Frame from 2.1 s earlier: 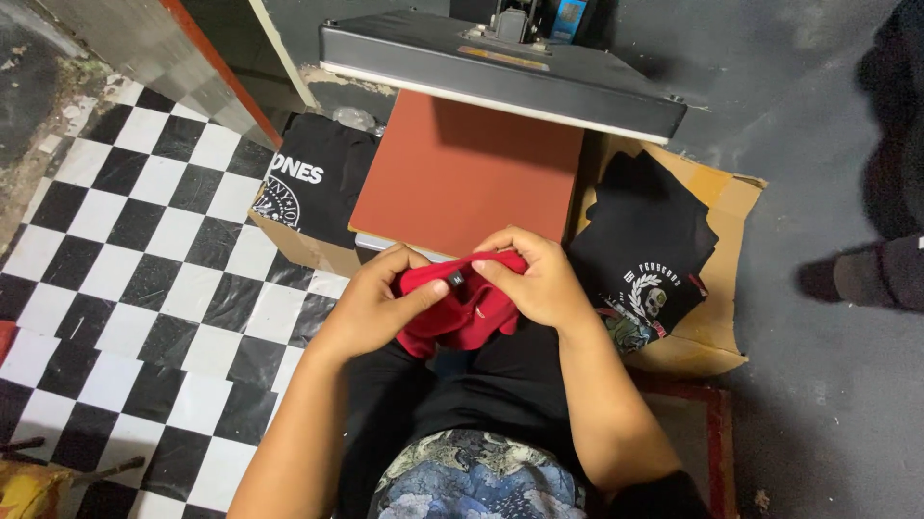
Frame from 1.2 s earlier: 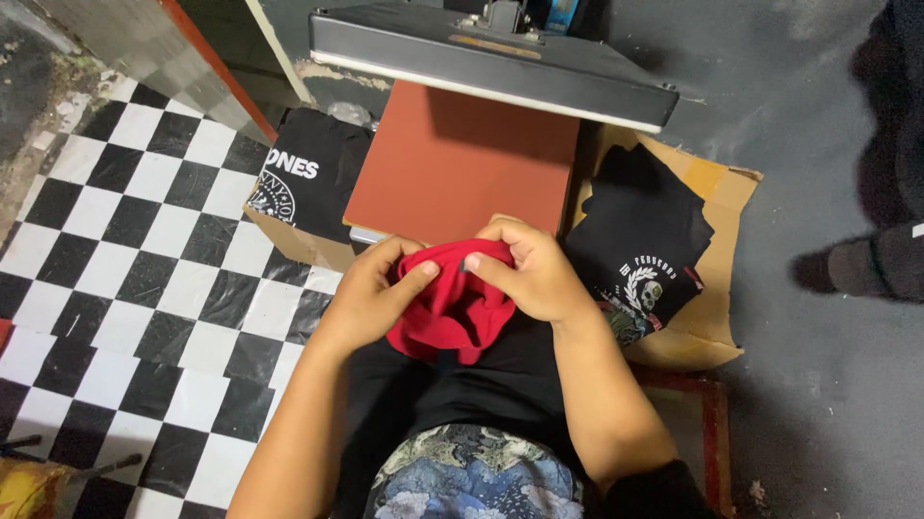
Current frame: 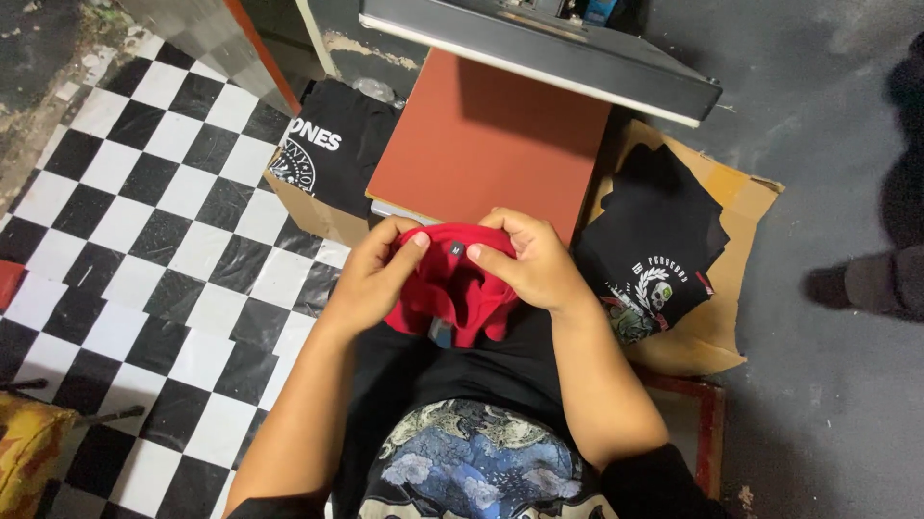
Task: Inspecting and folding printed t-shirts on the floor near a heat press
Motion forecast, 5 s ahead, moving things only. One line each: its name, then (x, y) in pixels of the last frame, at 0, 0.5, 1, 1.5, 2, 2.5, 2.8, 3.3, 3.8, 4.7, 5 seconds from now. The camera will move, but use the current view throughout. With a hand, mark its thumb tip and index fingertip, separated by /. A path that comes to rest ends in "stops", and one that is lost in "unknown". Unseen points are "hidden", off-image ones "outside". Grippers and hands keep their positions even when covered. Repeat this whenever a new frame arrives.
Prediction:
red printed t-shirt: (450, 283) (444, 274) (406, 232) (353, 204) (337, 192) (325, 173) (304, 144) (309, 120) (304, 116) (300, 135) (291, 150)
left hand: (424, 242)/(433, 246) (433, 243)/(439, 247) (397, 211)/(401, 215) (341, 172)/(348, 172) (317, 141)/(324, 140) (287, 120)/(286, 111) (239, 87)/(236, 74) (233, 74)/(245, 67) (261, 78)/(269, 89) (251, 111)/(235, 93) (307, 126)/(286, 65)
right hand: (468, 256)/(471, 250) (451, 254)/(451, 246) (423, 227)/(421, 218) (384, 199)/(385, 188) (378, 187)/(384, 176) (395, 179)/(391, 164) (388, 157)/(381, 136) (347, 119)/(350, 109) (338, 123)/(347, 106) (363, 148)/(359, 122) (311, 119)/(299, 93)

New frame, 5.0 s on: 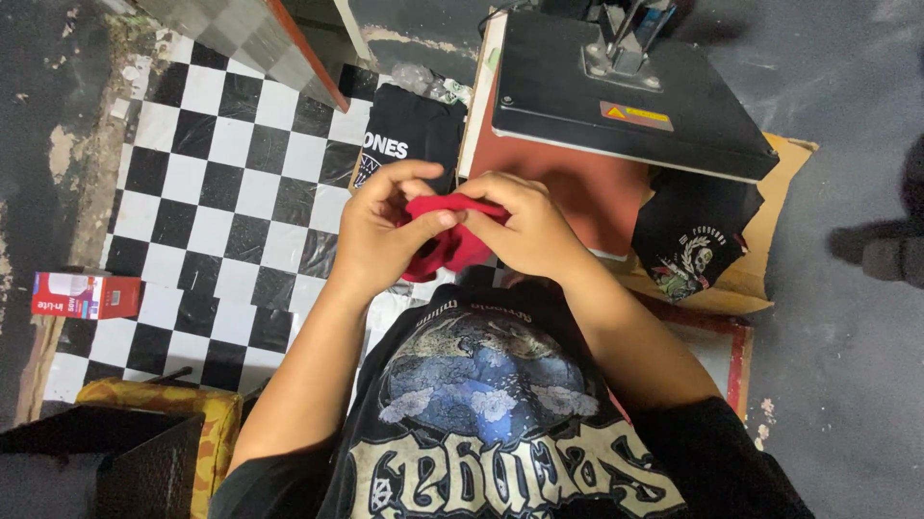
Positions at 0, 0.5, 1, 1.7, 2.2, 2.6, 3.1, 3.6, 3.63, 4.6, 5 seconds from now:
red printed t-shirt: (449, 241) (481, 222) (445, 206) (428, 225) (388, 249) (399, 240) (428, 237) (452, 252) (453, 251) (481, 221) (474, 221)
left hand: (458, 221)/(437, 172) (421, 230)/(419, 223) (339, 201)/(344, 173) (380, 196)/(387, 194) (365, 215)/(376, 209) (353, 213)/(362, 209) (367, 212)/(377, 196) (433, 228)/(436, 229) (434, 226)/(437, 227) (467, 221)/(439, 211) (459, 222)/(425, 205)
right hand: (460, 214)/(454, 200) (518, 177)/(500, 152) (554, 168)/(543, 153) (466, 234)/(460, 179) (434, 229)/(420, 208) (448, 227)/(453, 216) (461, 228)/(457, 222) (449, 231)/(447, 223) (451, 231)/(448, 222) (500, 210)/(505, 207) (493, 202)/(499, 199)

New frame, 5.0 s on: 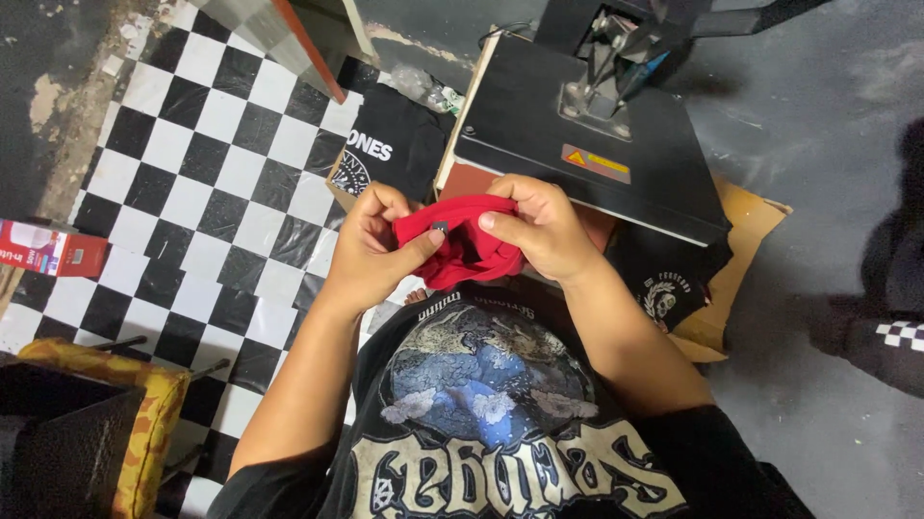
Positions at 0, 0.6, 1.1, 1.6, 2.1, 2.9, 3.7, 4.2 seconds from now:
red printed t-shirt: (458, 241) (441, 249) (427, 255) (424, 256) (412, 256) (407, 240) (414, 246) (430, 254)
left hand: (443, 239)/(411, 219) (426, 241)/(411, 204) (398, 223)/(408, 222) (425, 255)/(423, 224) (383, 212)/(392, 226) (369, 209)/(375, 214) (361, 211)/(366, 203) (405, 218)/(417, 225)
right hand: (479, 225)/(485, 222) (462, 234)/(466, 231) (441, 246)/(440, 234) (426, 244)/(420, 237) (443, 226)/(437, 212) (448, 223)/(445, 206) (448, 220)/(441, 209) (441, 225)/(435, 213)

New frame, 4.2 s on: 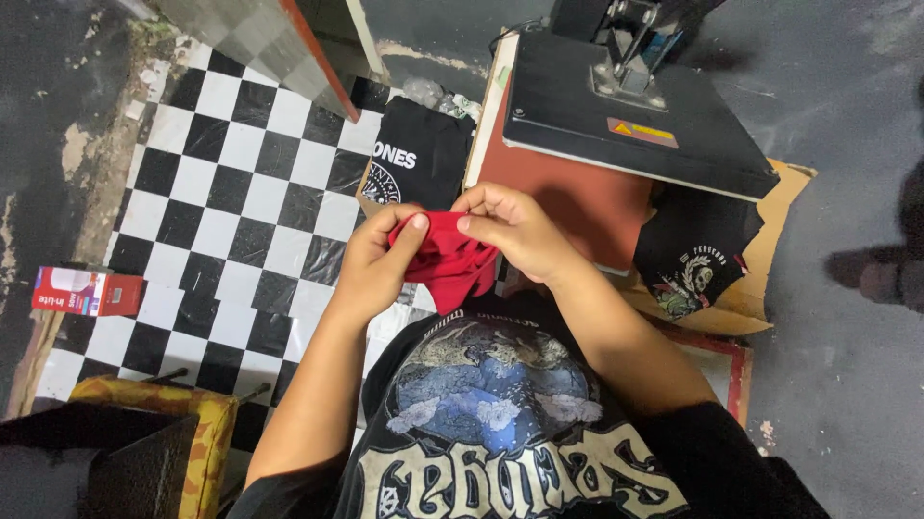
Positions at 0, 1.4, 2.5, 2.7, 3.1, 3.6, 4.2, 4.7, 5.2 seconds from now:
red printed t-shirt: (449, 257) (463, 257) (436, 249) (448, 268) (448, 273) (458, 262) (462, 226) (437, 226) (460, 232)
left hand: (422, 224)/(435, 229) (445, 230)/(448, 224) (396, 203)/(405, 204) (428, 236)/(440, 236) (440, 242)/(456, 238) (455, 226)/(457, 208) (455, 242)/(426, 195) (394, 217)/(386, 205) (418, 269)/(413, 211)
right hand: (458, 228)/(451, 216) (472, 224)/(465, 216) (485, 246)/(476, 231) (492, 240)/(472, 231) (471, 253)/(463, 241) (461, 246)/(465, 233) (486, 209)/(507, 172) (494, 211)/(509, 200) (519, 197)/(527, 181)

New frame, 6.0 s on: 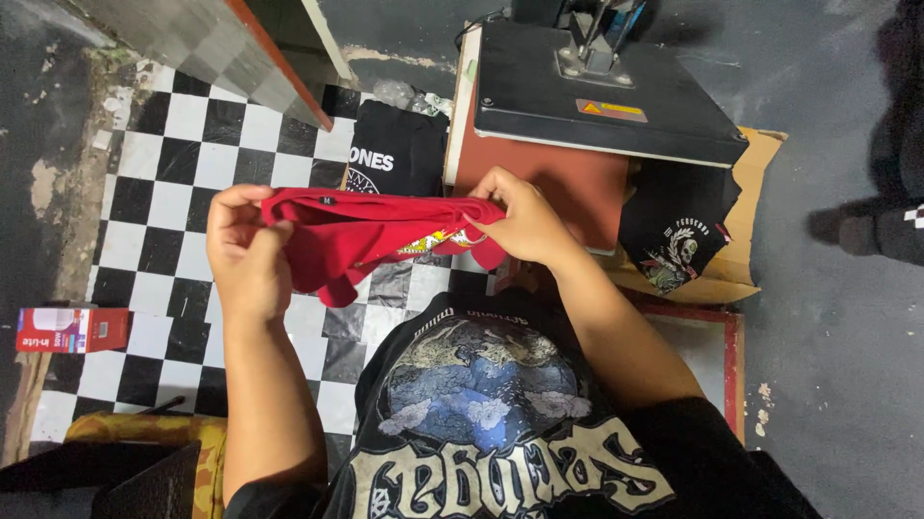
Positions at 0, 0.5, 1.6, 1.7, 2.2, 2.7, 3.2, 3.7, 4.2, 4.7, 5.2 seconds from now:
red printed t-shirt: (375, 235) (370, 231) (350, 238) (352, 237) (381, 237) (380, 235) (409, 256) (398, 252) (395, 254) (404, 242) (413, 214)
left hand: (294, 224)/(268, 193) (261, 200)/(265, 186) (255, 203)/(239, 187) (258, 198)/(238, 183) (264, 199)/(263, 195) (340, 217)/(315, 208) (388, 233)/(386, 219) (380, 242)/(372, 230) (372, 239)/(364, 229) (391, 229)/(383, 219) (362, 182)/(363, 179)
right hand: (467, 221)/(475, 204) (458, 243)/(474, 222) (445, 240)/(444, 234) (440, 237)/(440, 229) (448, 238)/(445, 197) (426, 210)/(418, 197) (420, 223)/(413, 195) (446, 233)/(425, 214) (397, 250)/(396, 225) (410, 235)/(422, 220) (458, 214)/(451, 192)

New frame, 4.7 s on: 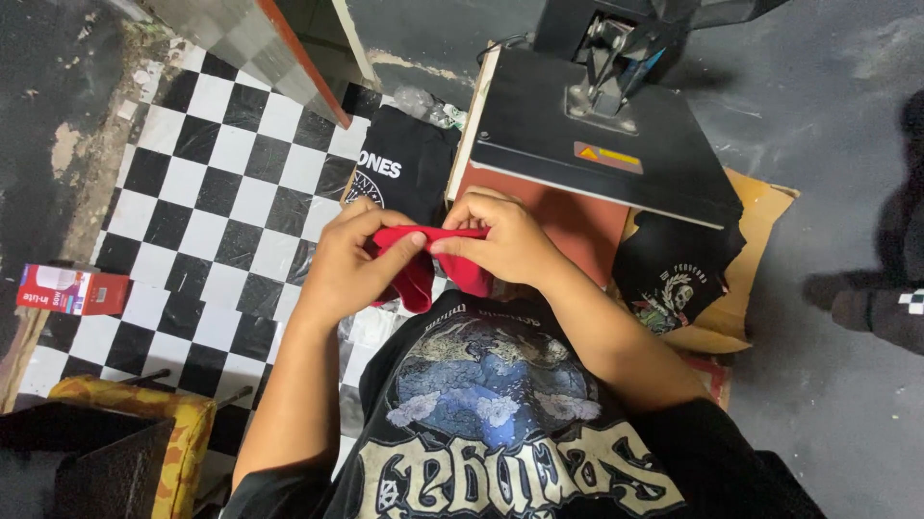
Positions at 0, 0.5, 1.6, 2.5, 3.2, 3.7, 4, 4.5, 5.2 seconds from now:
red printed t-shirt: (430, 257) (441, 230) (441, 231) (429, 206) (425, 230) (438, 216) (439, 210) (433, 208) (419, 223)
left hand: (419, 242)/(413, 232) (399, 195)/(399, 192) (432, 220)/(426, 209) (360, 211)/(346, 210) (417, 231)/(428, 217) (421, 254)/(405, 237) (380, 226)/(375, 218) (357, 215)/(355, 216) (352, 215)/(347, 214)
right hand: (436, 250)/(450, 237) (482, 235)/(478, 213) (434, 235)/(435, 196) (512, 154)/(503, 153) (420, 232)/(413, 182) (442, 189)/(446, 175) (454, 179)/(461, 167) (448, 185)/(456, 171) (438, 200)/(442, 183)

